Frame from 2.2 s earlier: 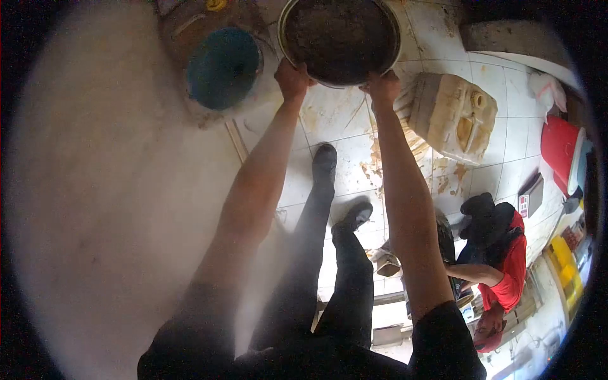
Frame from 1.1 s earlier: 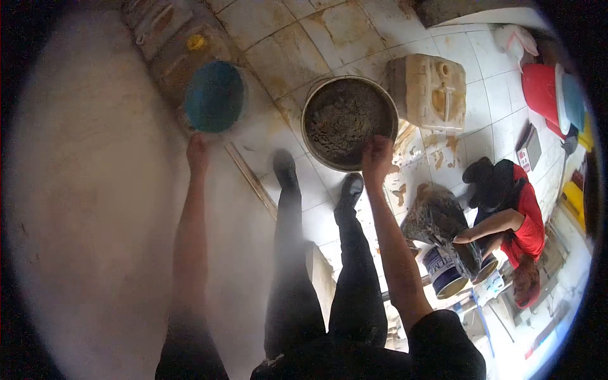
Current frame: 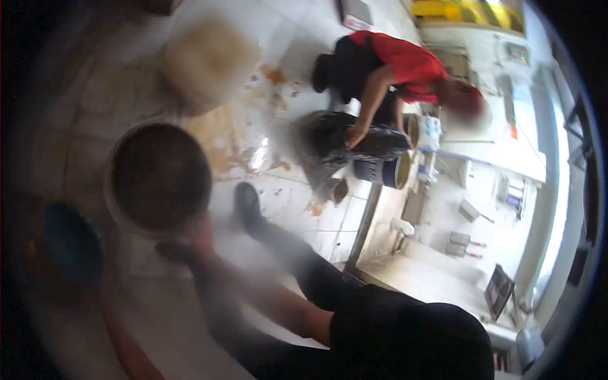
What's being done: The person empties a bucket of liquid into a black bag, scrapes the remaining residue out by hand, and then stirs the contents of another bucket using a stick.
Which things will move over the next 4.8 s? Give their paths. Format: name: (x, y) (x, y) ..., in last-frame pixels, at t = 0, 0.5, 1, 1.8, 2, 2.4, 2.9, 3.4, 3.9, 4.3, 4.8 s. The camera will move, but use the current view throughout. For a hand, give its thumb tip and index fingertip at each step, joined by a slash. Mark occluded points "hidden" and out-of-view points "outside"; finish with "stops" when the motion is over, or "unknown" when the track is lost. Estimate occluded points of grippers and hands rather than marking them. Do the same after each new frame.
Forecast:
blue and white metal bucket: (159, 180) (163, 183) (196, 189) (204, 190) stops
teal plastic funnel: (72, 242) (62, 219) (84, 156) (153, 111) stops
stained white plastic jerrycan: (95, 228) (90, 215) (114, 187) (156, 132) stops
left hand: (112, 272)/(103, 266) (94, 265)/(83, 258) (98, 192)/(88, 181) (161, 226)/(155, 222) (185, 248)/(184, 238) (211, 270)/(209, 263) (208, 292)/(212, 291) (291, 194)/(288, 196) (332, 181)/(322, 182) (317, 187)/(312, 188) (389, 205)/(386, 206)
right hand: (189, 217)/(199, 208) (208, 197)/(210, 194) (242, 201)/(242, 190) (255, 210)/(255, 204) (260, 211)/(257, 208) (250, 232)/(247, 225) (287, 211)/(285, 208) (360, 184)/(355, 184) (385, 213)/(380, 211) (423, 215)/(417, 213) (421, 189)/(416, 189)

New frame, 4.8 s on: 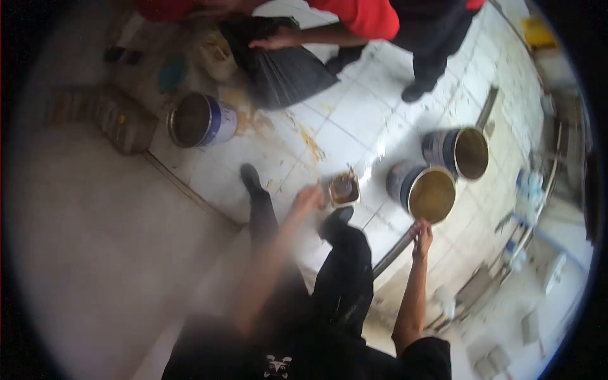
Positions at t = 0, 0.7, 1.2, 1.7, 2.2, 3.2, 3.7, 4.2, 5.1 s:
left hand: (318, 190)/(320, 192) (286, 209)/(289, 209) (286, 230)/(289, 230) (283, 227)/(288, 228) (287, 228)/(291, 230) (257, 226)/(260, 227) (228, 208)/(232, 209) (197, 166)/(204, 168) (189, 137)/(195, 138)
right hand: (424, 221)/(420, 220) (368, 209)/(367, 207) (362, 209)/(362, 207) (363, 219)/(363, 217) (363, 219)/(364, 218) (346, 203)/(347, 201) (283, 174)/(284, 173) (249, 148)/(253, 148) (217, 123)/(220, 123)

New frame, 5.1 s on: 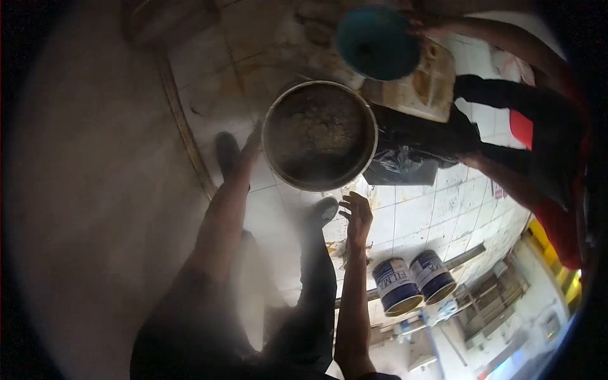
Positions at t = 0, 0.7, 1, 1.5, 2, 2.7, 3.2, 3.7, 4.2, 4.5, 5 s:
left hand: (262, 122)/(262, 120) (267, 150)/(270, 161) (265, 162)/(270, 167) (271, 163)/(277, 164) (266, 156)/(272, 160) (270, 154)/(276, 158) (273, 155)/(277, 159) (278, 156)/(281, 159) (278, 154)/(281, 157) (272, 153)/(276, 158) (272, 155)/(275, 158)
right hand: (356, 201)/(353, 194) (312, 170)/(321, 148) (305, 150)/(322, 125) (330, 148)/(328, 144) (325, 153)/(326, 150) (331, 138)/(332, 132) (336, 141)/(335, 134) (341, 148)/(339, 139) (323, 154)/(326, 142) (316, 155)/(323, 142) (331, 162)/(336, 156)

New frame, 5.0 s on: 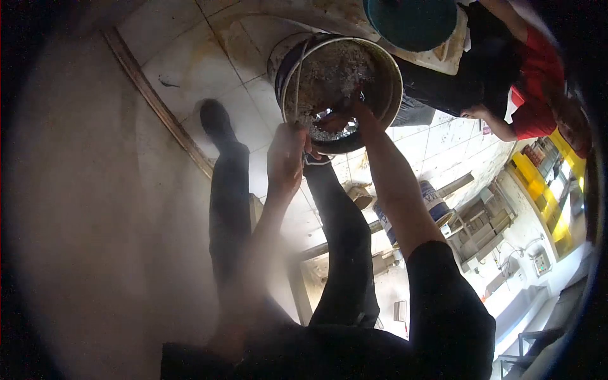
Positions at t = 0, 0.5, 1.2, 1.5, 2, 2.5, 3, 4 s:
blue and white metal bucket: (338, 92) (329, 90) (333, 90) (333, 89) (330, 90) (322, 89) (325, 87) (329, 88)
right hand: (336, 113)/(339, 105) (320, 84)/(323, 79) (325, 99)/(323, 88) (342, 95)/(344, 87) (316, 108)/(317, 100) (322, 102)/(321, 93) (337, 88)/(338, 83) (310, 97)/(306, 83)

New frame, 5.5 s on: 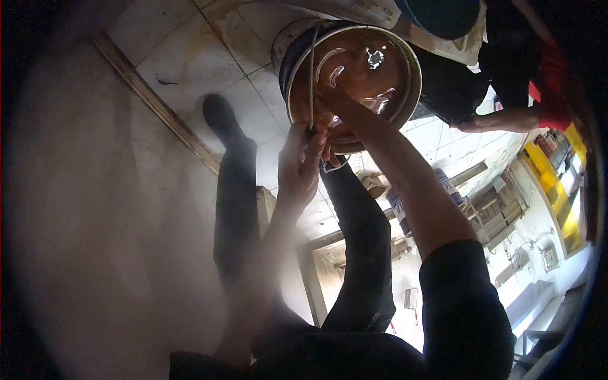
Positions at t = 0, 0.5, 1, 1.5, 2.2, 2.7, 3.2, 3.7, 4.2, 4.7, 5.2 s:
right hand: (316, 93)/(315, 81) (351, 71)/(350, 57) (331, 86)/(327, 75) (328, 64)/(324, 54) (337, 70)/(331, 63) (337, 85)/(332, 78) (323, 75)/(318, 69) (334, 77)/(330, 70) (320, 86)/(316, 78) (357, 72)/(353, 64) (326, 91)/(322, 83)

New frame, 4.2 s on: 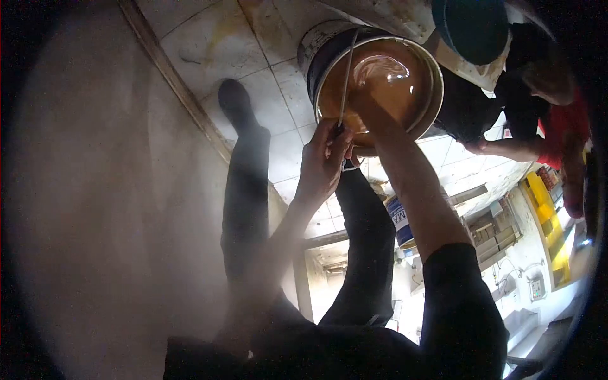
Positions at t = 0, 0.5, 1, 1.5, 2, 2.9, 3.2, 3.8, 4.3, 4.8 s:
blue and white metal bucket: (374, 90) (371, 90) (371, 91) (374, 90) (374, 91) (360, 86) (359, 84) (368, 85) (381, 84) (397, 88)
right hand: (341, 88)/(338, 80) (379, 80)/(377, 72) (347, 94)/(344, 85) (359, 70)/(357, 62) (359, 92)/(356, 83) (361, 93)/(359, 84) (366, 75)/(365, 67) (364, 97)/(363, 88) (344, 92)/(345, 84) unknown

